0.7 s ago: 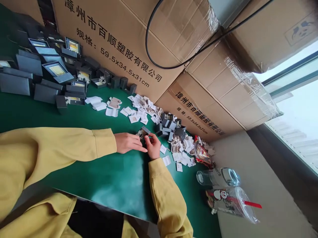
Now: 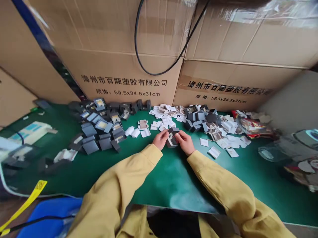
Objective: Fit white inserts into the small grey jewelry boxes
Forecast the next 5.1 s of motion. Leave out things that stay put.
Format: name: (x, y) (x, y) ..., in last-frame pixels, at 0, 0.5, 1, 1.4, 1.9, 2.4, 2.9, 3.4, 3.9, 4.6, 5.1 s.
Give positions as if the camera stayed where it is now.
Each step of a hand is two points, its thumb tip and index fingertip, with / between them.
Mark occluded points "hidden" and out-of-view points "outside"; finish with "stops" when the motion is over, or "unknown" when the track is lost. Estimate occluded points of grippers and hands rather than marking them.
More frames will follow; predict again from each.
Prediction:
small grey hinged jewelry box: (172, 138) (136, 121) (152, 127) (178, 131) (178, 132) (179, 133) (179, 133) (177, 134) (177, 133) (176, 127) (162, 121)
small white box liner: hidden hidden (165, 129) (182, 128) (178, 132) hidden hidden hidden hidden (175, 128) (162, 123)
left hand: (169, 133)/(171, 130) (128, 118)/(136, 117) (145, 122)/(152, 122) (173, 127)/(177, 126) (175, 126)/(178, 126) (177, 128)/(179, 126) (178, 128)/(179, 127) (178, 128)/(180, 127) (177, 127)/(178, 127) (172, 123)/(176, 122) (158, 116)/(166, 116)
right hand: (176, 134)/(174, 139) (147, 135)/(144, 133) (169, 132)/(168, 129) (185, 129)/(183, 127) (181, 131)/(179, 131) (179, 134)/(179, 133) (181, 132)/(179, 133) (179, 133)/(180, 134) (179, 133)/(177, 130) (184, 131)/(179, 124) (171, 123)/(171, 118)

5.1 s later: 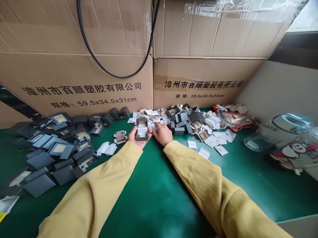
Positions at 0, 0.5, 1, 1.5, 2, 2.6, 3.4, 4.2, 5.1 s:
small grey hinged jewelry box: (143, 130) (153, 133) (155, 136) (155, 137) (157, 136) (158, 136) (158, 140) (144, 134) (146, 138)
small white box liner: (143, 132) (153, 135) (154, 137) (155, 138) (156, 137) (156, 137) (158, 142) (145, 135) (146, 138)
flat white lid insert: (153, 126) (161, 128) (158, 128) (158, 128) (160, 130) (158, 132) (156, 134) (140, 129) hidden
white folding card insert: hidden hidden hidden hidden hidden hidden hidden (153, 120) (161, 131)
left hand: (137, 125)/(147, 124) (147, 129)/(155, 128) (150, 129)/(157, 128) (152, 130)/(154, 129) (154, 130)/(156, 130) (153, 130)/(155, 130) (158, 134)/(160, 132) (142, 127)/(143, 126) (146, 129)/(150, 130)
right hand: (154, 130)/(154, 124) (161, 129)/(159, 126) (162, 132)/(158, 129) (160, 132)/(156, 130) (161, 131)/(159, 130) (162, 130)/(161, 131) (159, 133)/(161, 131) (154, 121)/(153, 120) (165, 134)/(168, 135)

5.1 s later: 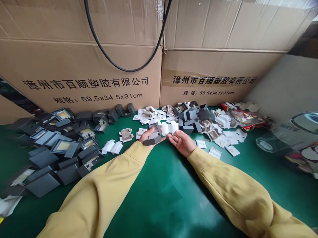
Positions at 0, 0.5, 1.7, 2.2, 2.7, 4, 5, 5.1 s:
small grey hinged jewelry box: (153, 136) (149, 134) (155, 137) (157, 138) (161, 141) (159, 130) stops
small white box liner: (154, 136) hidden hidden (158, 139) (161, 142) hidden hidden hidden
white folding card insert: (169, 128) (165, 130) (168, 132) (168, 132) (171, 132) (171, 129) (166, 136) (166, 136)
left hand: (154, 126)/(158, 127) (151, 126)/(155, 125) (157, 128)/(162, 129) (160, 130)/(164, 132) (164, 132)/(167, 133) (165, 133)/(162, 126) (165, 135)/(162, 126) (165, 136)/(162, 126)
right hand: (174, 132)/(176, 133) (170, 137)/(170, 126) (171, 138)/(169, 126) (170, 139)/(168, 129) (171, 136)/(170, 127) (172, 133)/(171, 124) (166, 141)/(165, 131) (166, 141)/(165, 132)

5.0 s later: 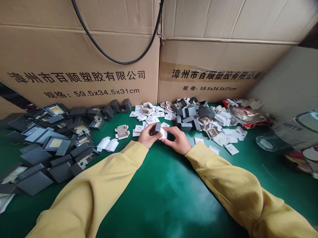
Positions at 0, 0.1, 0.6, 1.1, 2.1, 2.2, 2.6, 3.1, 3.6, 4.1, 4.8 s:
right hand: (163, 140)/(162, 129) (163, 139)/(162, 129) (162, 141)/(163, 132) (162, 141)/(161, 137) (162, 144)/(162, 141) (164, 141)/(162, 138) (167, 135)/(164, 135) (165, 143)/(161, 140) (163, 138)/(163, 131) (160, 140)/(161, 131) (162, 141)/(160, 137)

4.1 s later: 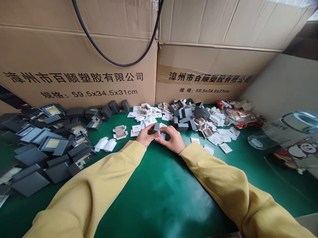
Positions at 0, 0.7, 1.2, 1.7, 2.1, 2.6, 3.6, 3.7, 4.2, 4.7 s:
small grey hinged jewelry box: (157, 129) (158, 130) (158, 130) (157, 130) (157, 130) (157, 130) (161, 136) (161, 136) (162, 131) (161, 132)
left hand: (160, 133)/(158, 124) (160, 134)/(160, 124) (159, 134)/(160, 124) (159, 134)/(159, 124) (159, 135)/(161, 125) (158, 134)/(159, 124) (155, 137)/(162, 125) (156, 136)/(162, 125) (162, 131)/(162, 128) (162, 132)/(161, 131)
right hand: (158, 139)/(159, 131) (160, 140)/(158, 137) (157, 140)/(158, 137) (157, 142)/(156, 139) (157, 142)/(156, 141) (158, 144)/(155, 141) (162, 136)/(166, 141) (162, 136)/(165, 140) (165, 128)/(166, 133) (163, 131)/(167, 135)

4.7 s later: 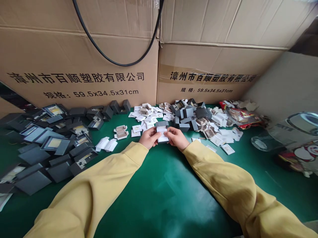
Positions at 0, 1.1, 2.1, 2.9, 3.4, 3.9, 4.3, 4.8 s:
small grey hinged jewelry box: (162, 132) (166, 133) (168, 135) (164, 135) stops
left hand: (162, 133)/(162, 131) (165, 136)/(163, 132) (167, 138)/(163, 133) (164, 134)/(163, 133) stops
right hand: (164, 132)/(168, 135) (167, 134)/(164, 131) (168, 135)/(165, 133) (165, 133)/(166, 128) (165, 132)/(166, 131) (164, 133)/(167, 122) (165, 134)/(160, 132) (166, 135)/(164, 134)

